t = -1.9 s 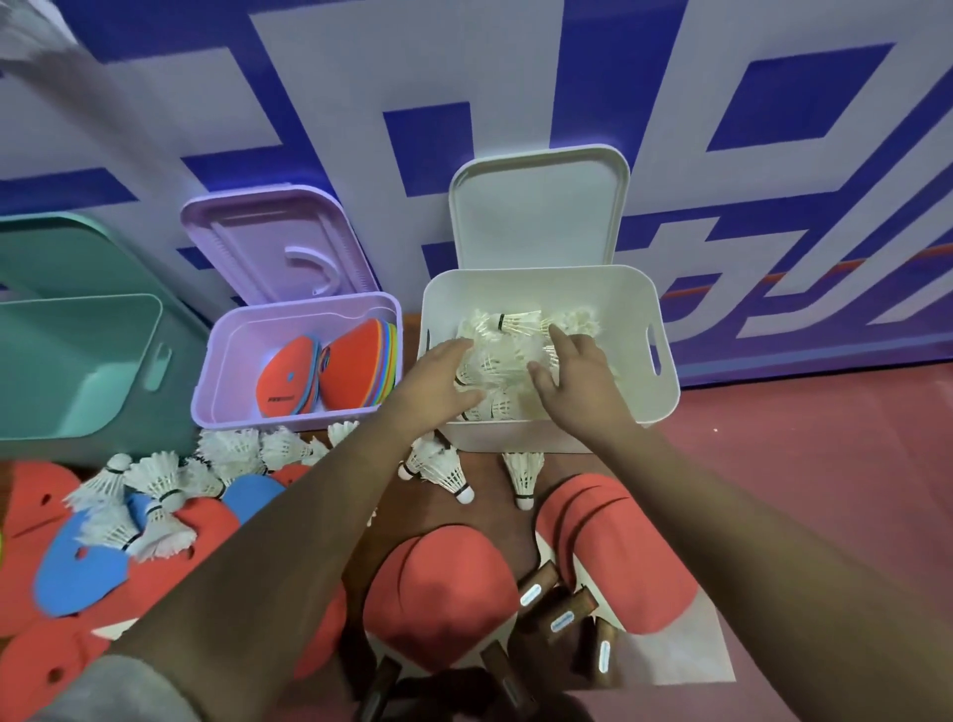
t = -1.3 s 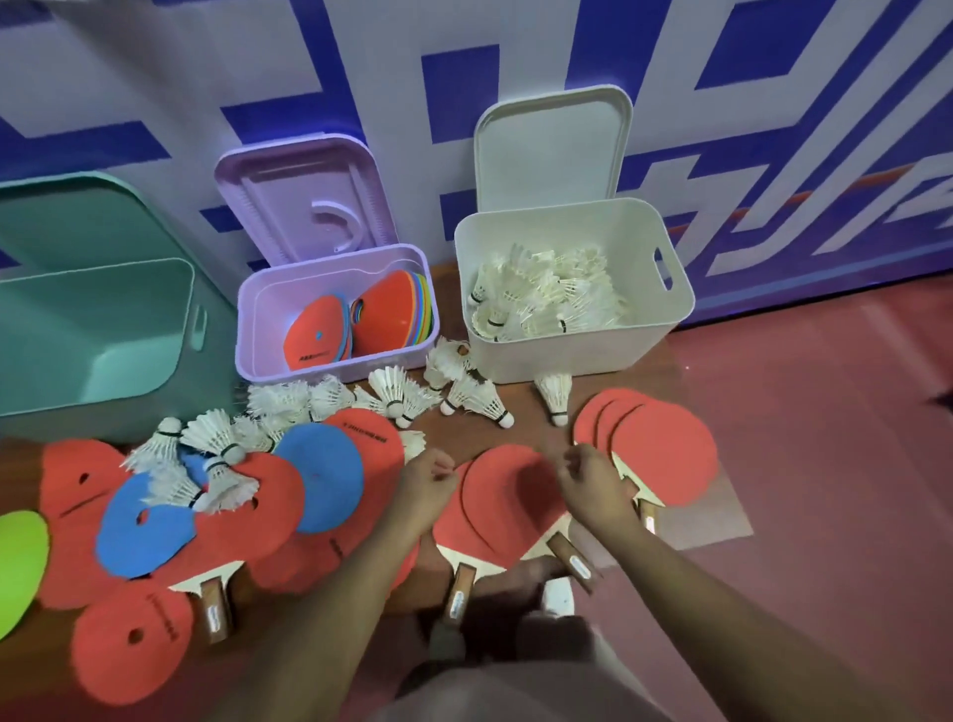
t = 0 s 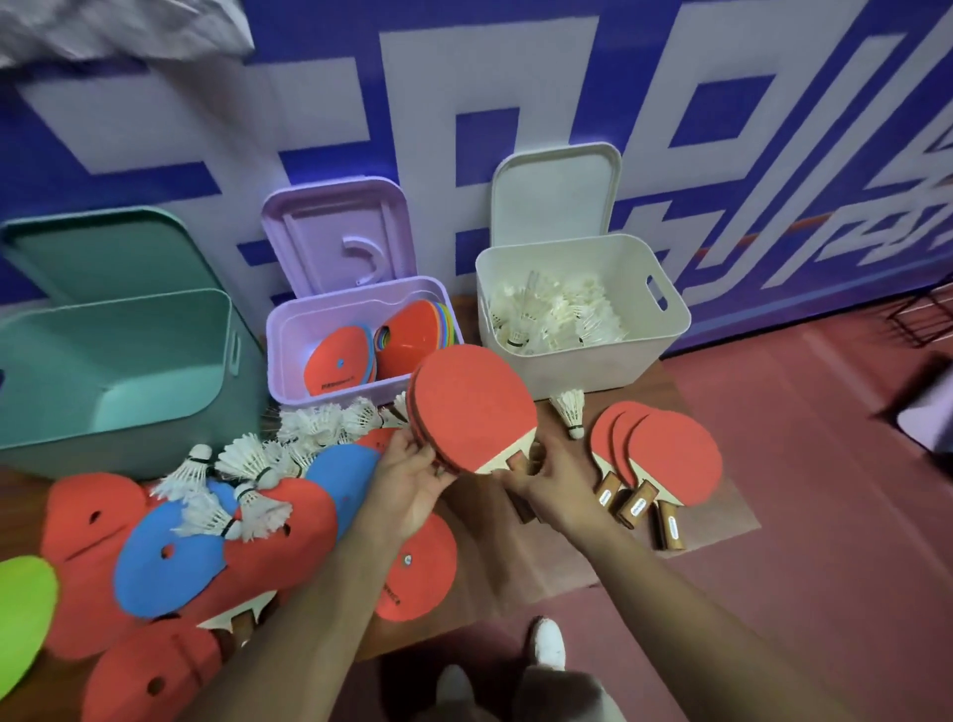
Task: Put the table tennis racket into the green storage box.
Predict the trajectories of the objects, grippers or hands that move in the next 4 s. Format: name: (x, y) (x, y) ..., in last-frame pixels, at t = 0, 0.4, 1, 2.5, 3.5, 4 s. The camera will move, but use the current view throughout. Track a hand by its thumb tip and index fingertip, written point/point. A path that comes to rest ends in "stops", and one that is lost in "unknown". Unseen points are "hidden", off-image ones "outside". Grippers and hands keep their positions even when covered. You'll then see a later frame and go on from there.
stack of red table tennis rackets: (472, 411) (400, 387) (168, 362) (160, 410) stops
white shuttlecock: (261, 512) (261, 512) (261, 512) (261, 512) (272, 484) (249, 491)
left hand: (439, 447)/(435, 430) (336, 399)/(349, 395) (90, 387)/(91, 372) (80, 438)/(88, 433) (171, 526)/(169, 538) (211, 535)/(191, 489)
right hand: (496, 477)/(514, 446) (466, 448)/(451, 389) (269, 384)/(271, 369) (182, 427)/(182, 413) (268, 498)/(282, 484) (238, 498)/(243, 473)

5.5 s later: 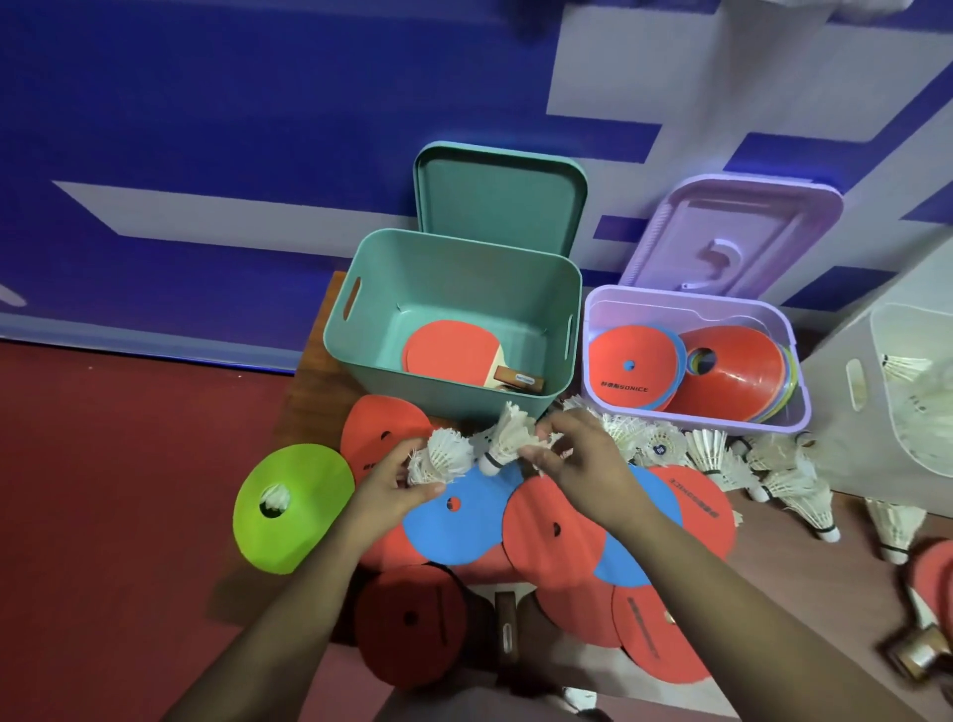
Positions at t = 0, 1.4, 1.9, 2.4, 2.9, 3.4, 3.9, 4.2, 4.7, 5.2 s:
stack of three red table tennis rackets: (934, 592) (934, 592) (934, 592) (934, 592) (934, 592) (934, 592) outside outside outside (944, 410)
bunch of white shuttlecocks: (441, 459) (432, 456) (722, 453) outside outside stops
left hand: (448, 492)/(443, 447) (432, 505)/(426, 457) (745, 500)/(717, 453) outside outside outside outside/(949, 602) outside/(927, 568) outside outside
right hand: (525, 451)/(539, 446) (519, 416)/(521, 431) (834, 458)/(826, 487) outside outside outside outside outside outside outside

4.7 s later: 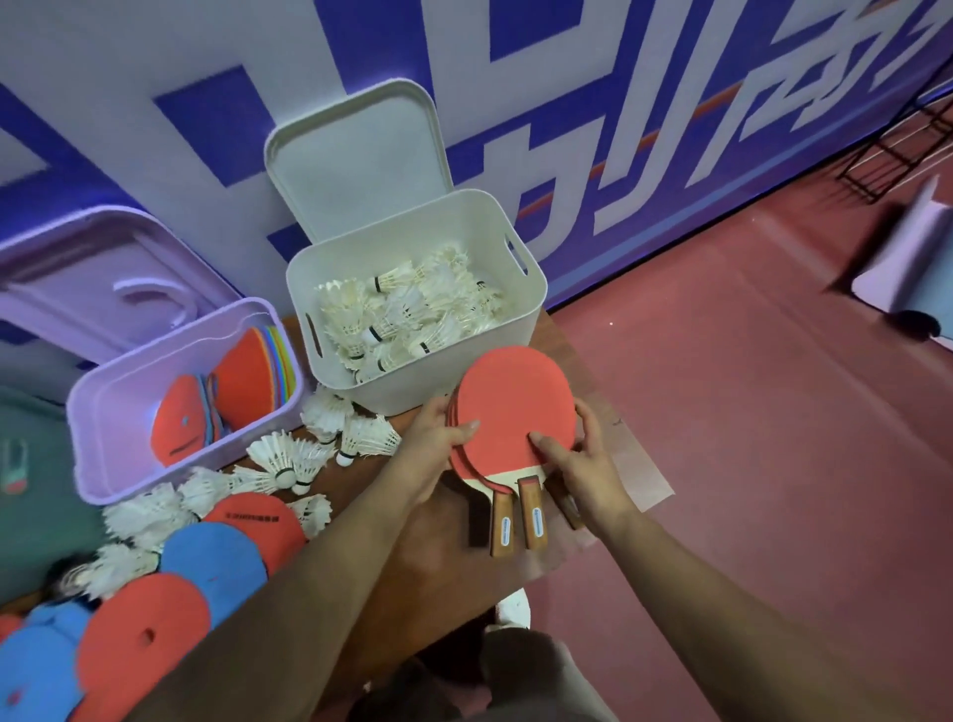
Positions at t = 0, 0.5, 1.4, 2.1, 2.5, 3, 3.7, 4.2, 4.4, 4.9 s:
stack of three red table tennis rackets: (514, 414) (229, 366) outside outside outside outside stops
red flat marker disc: (146, 634) (146, 634) (146, 634) (146, 634) (146, 634) (146, 634) (147, 642) (16, 697) (6, 703) (42, 688)
blue flat marker discs: (33, 677) (33, 677) (33, 677) (33, 677) (33, 677) (33, 677) (33, 677) (33, 677) (47, 612) (45, 627)
left hand: (476, 425)/(469, 406) (150, 386)/(132, 370) outside outside outside outside (87, 666)/(85, 653) outside outside (5, 701)/outside
right hand: (533, 441)/(557, 404) (236, 409)/(279, 326) outside outside outside outside (142, 638)/(197, 607) (63, 679)/(61, 684) (23, 685)/(29, 694) (18, 693)/(46, 671)

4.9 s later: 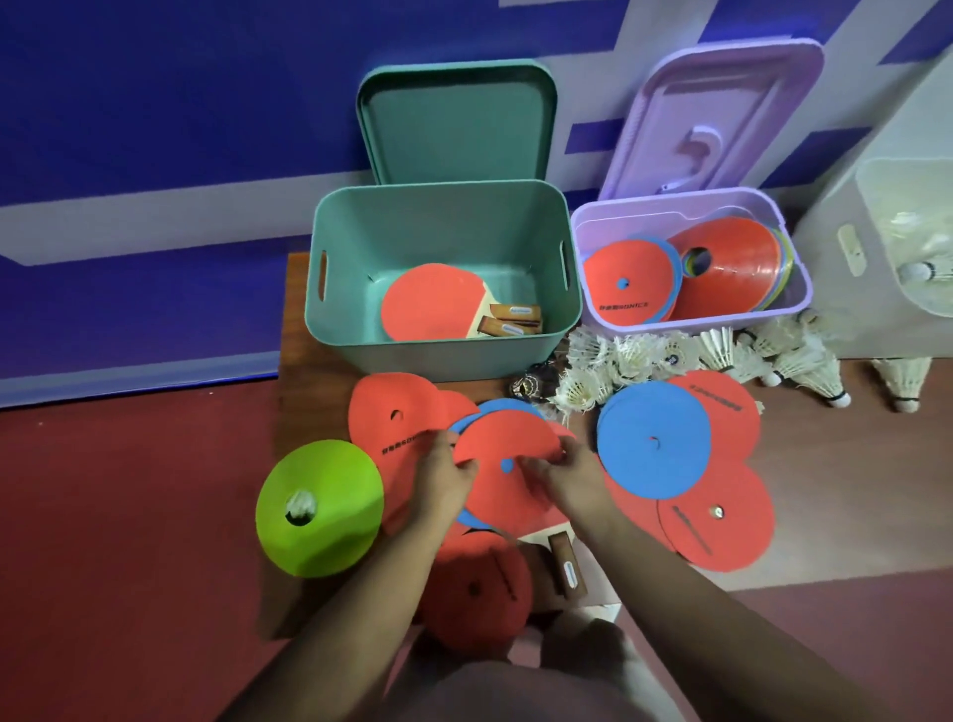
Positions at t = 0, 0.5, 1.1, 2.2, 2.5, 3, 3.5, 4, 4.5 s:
red flat marker disc: (508, 466) (544, 456) (637, 450) (590, 437) (621, 428) (614, 427) (596, 405) (586, 381) (603, 367)
blue flat marker discs: (484, 415) (486, 484) (624, 527) (600, 505) (630, 497) (630, 508) (592, 482) (572, 456) (590, 450)
blue flat marker disc: (655, 441) (655, 441) (655, 441) (712, 418) (687, 454) (645, 464) (622, 453) (610, 437) (631, 425)
red flat marker disc: (718, 514) (718, 514) (718, 514) (718, 514) (718, 514) (716, 513) (726, 459) (704, 428) (761, 386)
red flat marker disc: (725, 414) (725, 414) (725, 414) (725, 414) (725, 414) (725, 414) (725, 414) (718, 388) (780, 378)
left hand: (476, 463)/(458, 443) (496, 435)/(478, 421) (600, 445)/(570, 412) (573, 446)/(571, 425) (632, 424)/(627, 406) (637, 469)/(626, 441) (609, 450)/(603, 423) (587, 431)/(589, 409) (603, 413)/(607, 392)
right hand: (526, 463)/(537, 454) (569, 454)/(559, 430) (670, 459)/(656, 427) (758, 407)/(771, 413) (738, 429)/(740, 423) (745, 492)/(757, 476) (763, 465)/(766, 463) (756, 431)/(764, 414) (822, 380)/(819, 368)

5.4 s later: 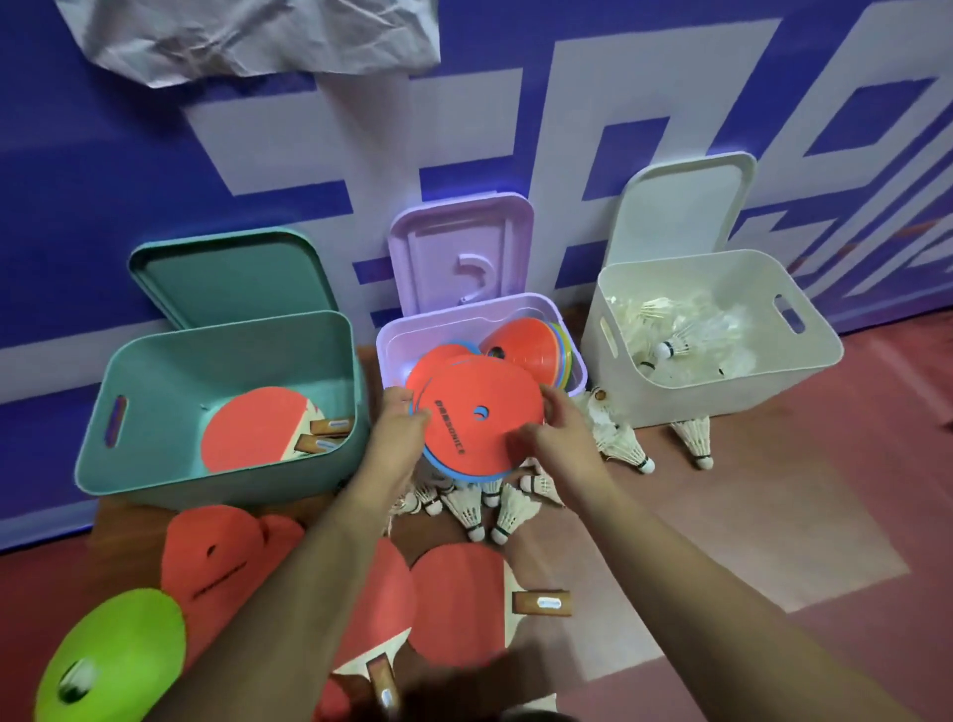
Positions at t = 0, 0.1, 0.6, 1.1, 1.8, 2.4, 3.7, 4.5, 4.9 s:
blue flat marker disc: (462, 476) (468, 453) (459, 414) hidden hidden hidden hidden hidden hidden
red flat marker disc: (481, 412) (477, 390) (451, 371) (447, 383) stops
red table tennis racket: (375, 603) (375, 603) (375, 603) (375, 603) (364, 592) (424, 590) (453, 598) stops
red flat marker disc: outside outside outside outside outside outside outside (285, 619) (287, 610)
red flat marker disc: hidden hidden hidden hidden (301, 568) (301, 568) (301, 568) (319, 601) (322, 594)
left hand: (427, 416)/(424, 397) (430, 410)/(426, 385) (428, 381)/(419, 374) (417, 459)/(420, 449) (309, 626)/(299, 606) (343, 613)/(337, 594) outside (220, 656)/(217, 661) (241, 633)/(236, 631)
right hand: (523, 437)/(519, 389) (518, 411)/(518, 369) (486, 372)/(481, 351) (507, 465)/(505, 456) (387, 632)/(396, 635) (468, 570)/(454, 557) outside (308, 608)/(310, 606) (286, 601)/(279, 606)

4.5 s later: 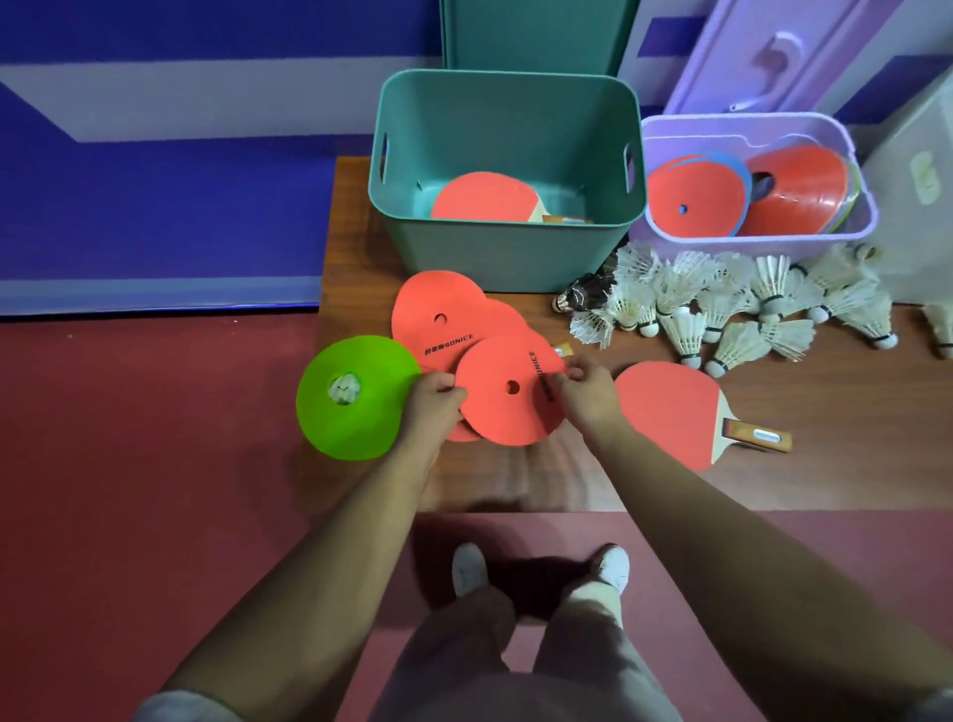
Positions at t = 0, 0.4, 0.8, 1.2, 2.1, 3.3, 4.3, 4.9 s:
red flat marker disc: (512, 387) (514, 378) (477, 342) (477, 345) (503, 374) (539, 341) (837, 166) (861, 189)
red flat marker disc: (512, 390) (517, 385) (471, 346) hidden hidden hidden hidden hidden
red flat marker disc: (439, 317) (439, 317) (439, 317) (436, 309) (494, 378) (536, 343) (819, 176) hidden
lime green marker cone: (357, 396) (357, 396) (357, 396) (357, 396) (357, 396) (397, 327) (697, 149) (784, 151)
left hand: (469, 397)/(472, 399) (481, 386)/(469, 385) (433, 357)/(410, 338) (438, 343)/(404, 311) (468, 373)/(465, 348) (389, 369)/(365, 350) (723, 152)/(700, 132) (809, 163)/(790, 141)
right hand: (552, 377)/(553, 377) (543, 363)/(543, 363) (509, 329)/(508, 330) (494, 334)/(500, 321) (523, 381)/(524, 348) (565, 361)/(571, 317) (854, 169)/(863, 140) (857, 104)/(846, 121)

